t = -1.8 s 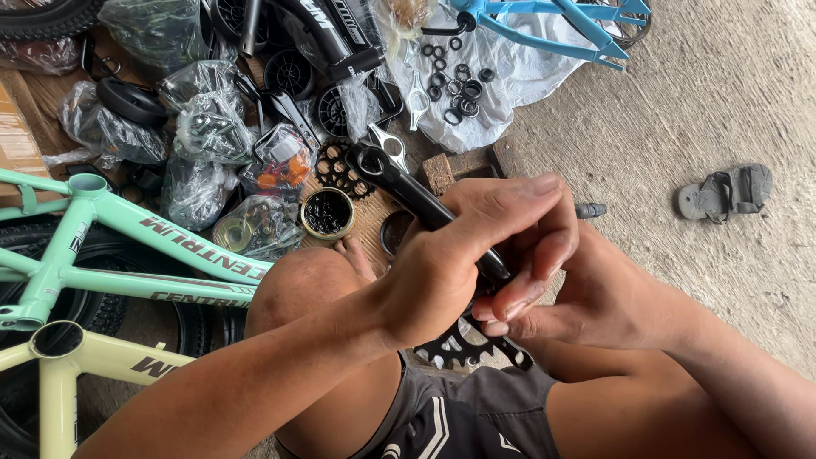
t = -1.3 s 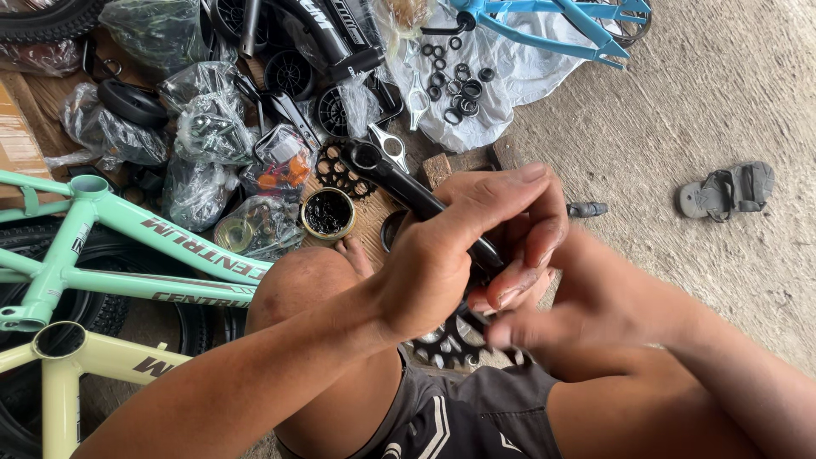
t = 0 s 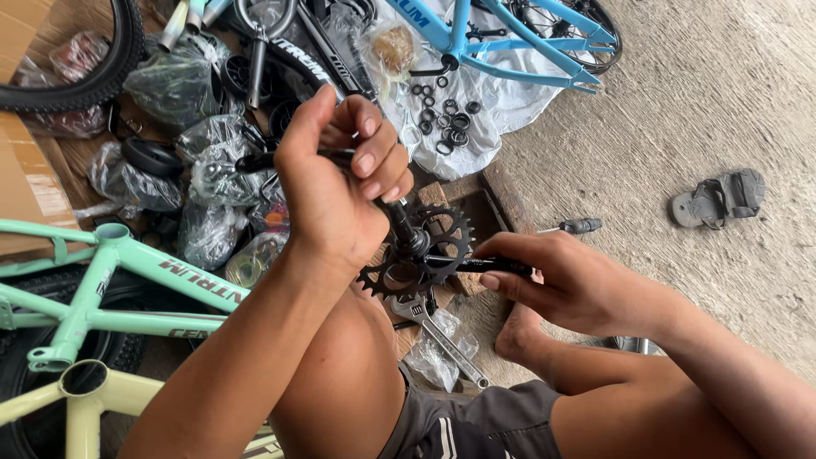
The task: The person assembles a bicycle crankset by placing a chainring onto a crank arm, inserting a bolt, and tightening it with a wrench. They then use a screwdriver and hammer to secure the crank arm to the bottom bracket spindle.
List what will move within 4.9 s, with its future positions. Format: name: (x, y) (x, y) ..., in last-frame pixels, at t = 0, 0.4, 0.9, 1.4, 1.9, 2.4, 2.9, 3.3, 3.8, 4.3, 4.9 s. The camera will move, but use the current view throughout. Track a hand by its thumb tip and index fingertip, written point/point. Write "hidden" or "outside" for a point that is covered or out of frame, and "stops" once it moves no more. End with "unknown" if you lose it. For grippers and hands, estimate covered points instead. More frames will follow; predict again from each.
black crank with chainring: (405, 232) (443, 265) (459, 264) (446, 243) (449, 241) (432, 237) (458, 286) (460, 283) (471, 247) (471, 242) (477, 254)
left hand: (325, 87)/(361, 135) (435, 120)/(458, 178) (476, 125)/(491, 176) (436, 100)/(457, 133) (409, 88)/(454, 116) (363, 73)/(415, 89) (474, 129)/(515, 167) (482, 137)/(521, 175) (499, 148)/(539, 193) (496, 150)/(534, 194) (505, 160)/(539, 211)
right hand: (485, 285)/(472, 252) (470, 294)/(455, 251) (469, 288)/(467, 251) (481, 240)/(472, 242) (482, 206)/(469, 248) (462, 222)/(448, 239) (471, 318)/(465, 259) (476, 321)/(464, 267) (468, 313)/(472, 276) (470, 295)/(475, 270) (478, 295)/(474, 257)

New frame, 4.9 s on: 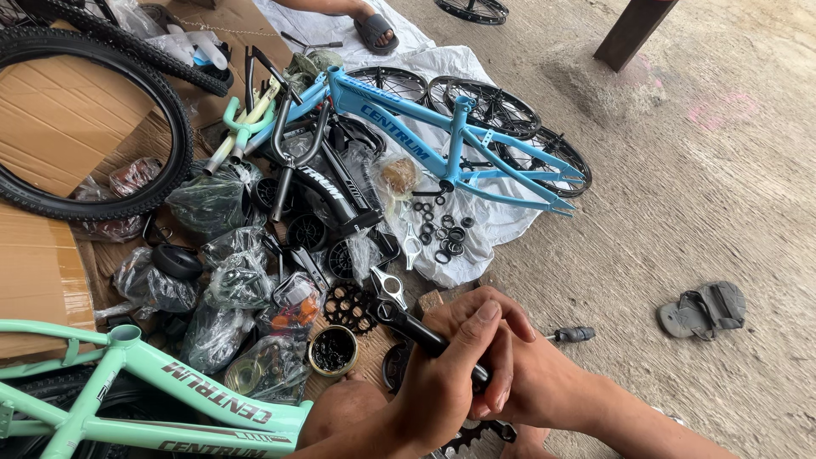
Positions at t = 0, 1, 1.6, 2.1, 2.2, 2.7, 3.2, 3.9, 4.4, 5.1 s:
black crank with chainring: (469, 372) (455, 405) (464, 401) (473, 384) (477, 383) (505, 375) (482, 360) (461, 335) (457, 340) (468, 348)
black-handled screwdriver: (564, 334) (564, 334) (564, 334) (564, 334) (564, 334) (564, 334) (564, 334) (564, 334) (564, 334) (576, 376)
left hand: (487, 298)/(518, 339) (392, 330)/(432, 354) (361, 315)/(413, 340) (388, 320)/(415, 318) (401, 321)/(425, 318) (446, 365)/(473, 365) (429, 384)/(467, 371) (440, 355)/(440, 358) (434, 349)/(429, 359) (439, 356)/(446, 370)
right hand: (472, 411)/(468, 372) (439, 433)/(431, 376) (495, 392)/(472, 360) (552, 378)/(529, 373) (551, 367)/(537, 372) (530, 317)/(542, 332) (485, 296)/(496, 308) (524, 317)/(515, 296) (547, 348)/(544, 337) (574, 389)/(586, 383)

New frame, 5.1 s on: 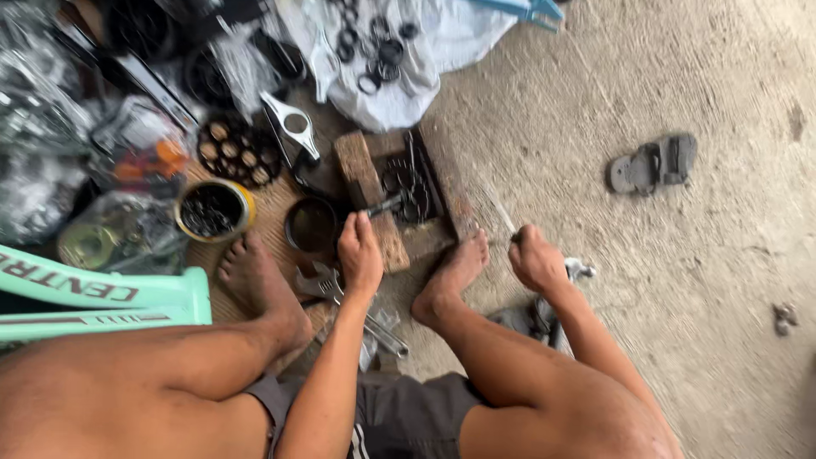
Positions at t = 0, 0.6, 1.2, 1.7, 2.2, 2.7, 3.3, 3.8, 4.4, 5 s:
black crank with chainring: (398, 200) (426, 195) (426, 198) (433, 199) (437, 198) (435, 201) (434, 197) (431, 194) (428, 189) (435, 197)
black-handled screwdriver: (514, 233) (520, 236) (498, 240) (468, 227) (451, 226) (467, 231) (478, 253) (480, 263) (476, 259) (472, 187)
left hand: (362, 209)/(371, 223) (391, 202)/(394, 206) (414, 212)/(403, 191) (431, 204)/(422, 201) (430, 204)/(429, 202) (432, 209)/(425, 207) (424, 205)/(423, 208) (432, 206)/(420, 207) (426, 207)/(416, 205) (434, 212)/(424, 201)
right hand: (508, 241)/(520, 235) (517, 246)/(528, 237) (511, 265)/(508, 233) (481, 248)/(486, 229) (471, 248)/(475, 232) (484, 258)/(485, 234) (514, 295)/(482, 256) (501, 300)/(479, 265) (495, 297)/(476, 260) (497, 181)/(505, 159)

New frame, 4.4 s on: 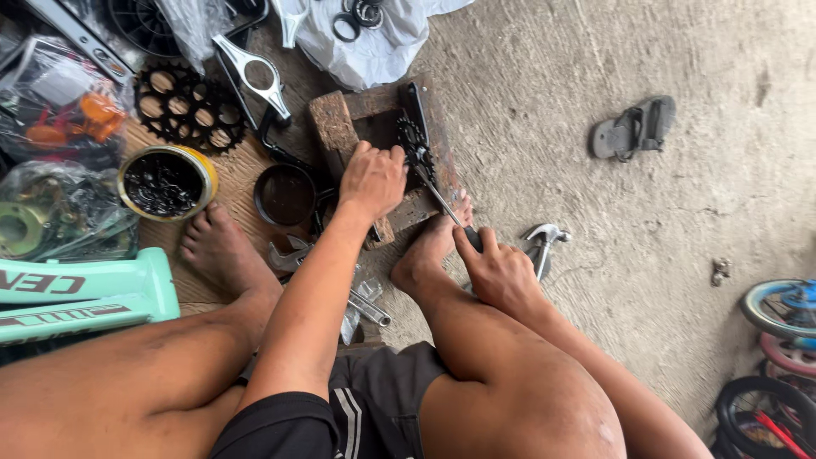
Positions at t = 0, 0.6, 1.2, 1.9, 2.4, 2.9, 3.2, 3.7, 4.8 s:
black-handled screwdriver: (463, 229) (481, 160) (465, 175) (548, 205) (472, 78) (400, 56) (394, 56) (391, 57) (382, 54)
right hand: (477, 264)/(460, 227) (495, 151)/(505, 126) (480, 183)/(498, 153) (566, 198)/(601, 142) (466, 61)/outside (398, 53)/outside (387, 45)/outside (381, 41)/outside (369, 36)/outside

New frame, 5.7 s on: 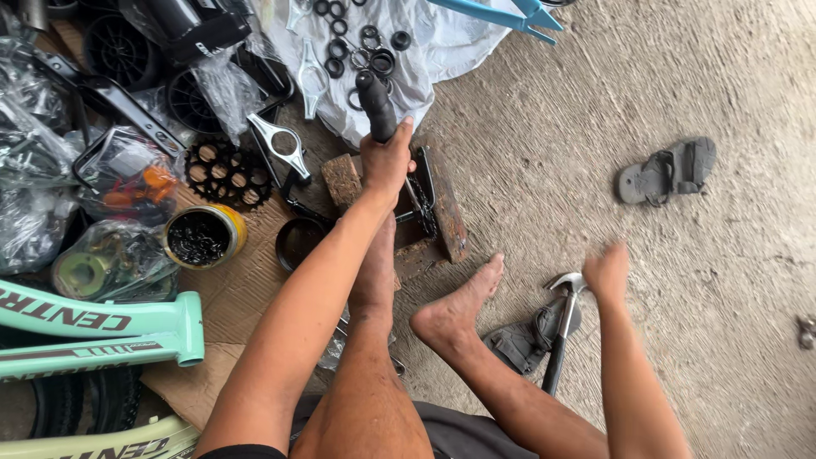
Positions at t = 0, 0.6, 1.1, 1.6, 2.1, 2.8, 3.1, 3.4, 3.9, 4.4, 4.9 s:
black-handled screwdriver: (383, 130) (390, 120) (405, 121) (411, 123) (419, 130) (429, 138) (436, 134) (437, 132) (443, 136) (446, 145) (430, 151)
claw hammer: (561, 334) (570, 336) (569, 165) outside (411, 19) outside hidden hidden hidden hidden hidden
left hand: (410, 115)/(406, 136) (416, 115)/(413, 136) (432, 106)/(429, 134) (437, 107)/(435, 130) (444, 113)/(441, 135) (457, 122)/(450, 143) (460, 121)/(454, 143) (461, 122)/(452, 154) (464, 134)/(455, 157) (470, 140)/(460, 159) (456, 147)/(448, 167)
right hand: (577, 246)/(600, 237) (557, 324)/(579, 316) (608, 174)/(596, 157) outside (476, 18)/outside outside (541, 41)/(497, 20) (577, 75)/(528, 54) outside (634, 7)/outside (671, 83)/(650, 7)

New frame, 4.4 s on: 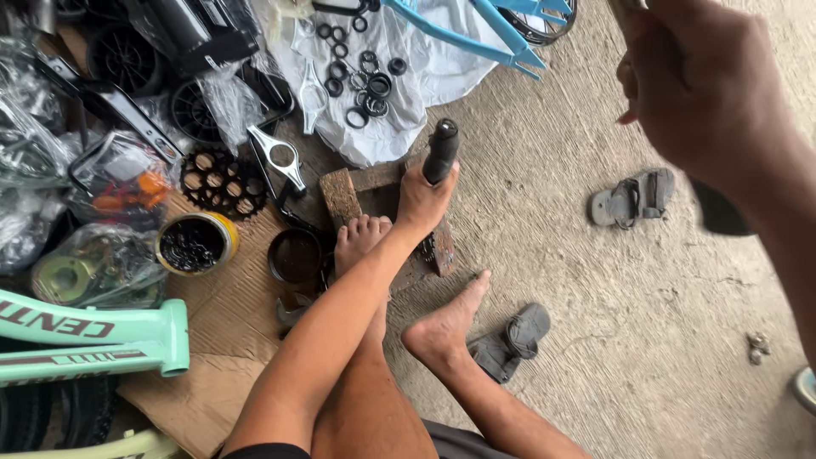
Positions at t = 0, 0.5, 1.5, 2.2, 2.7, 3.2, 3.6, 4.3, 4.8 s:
black crank with chainring: (427, 246) (427, 246) (427, 246) (427, 246) (427, 246) (427, 246) (420, 228) stops
black-handled screwdriver: (437, 166) (422, 171) (454, 309) (457, 302) (365, 186) (455, 364) stops
claw hammer: (669, 102) (634, 96) (535, 382) (556, 399) (522, 376) (480, 359) (475, 360) stops
left hand: (460, 163)/(450, 179) (447, 168)/(438, 186) (459, 311)/(461, 303) (455, 304)/(456, 293) (402, 199)/(390, 203) (434, 364)/(428, 350) (407, 234)/(395, 222) (412, 242)/(394, 220) (402, 241)/(397, 216)
right hand: (610, 59)/(584, 18) (640, 123)/(622, 59) (530, 403)/(516, 403) (542, 413)/(543, 410) (515, 394)/(513, 397) (470, 349)/(465, 353) (470, 337)/(456, 344) stops

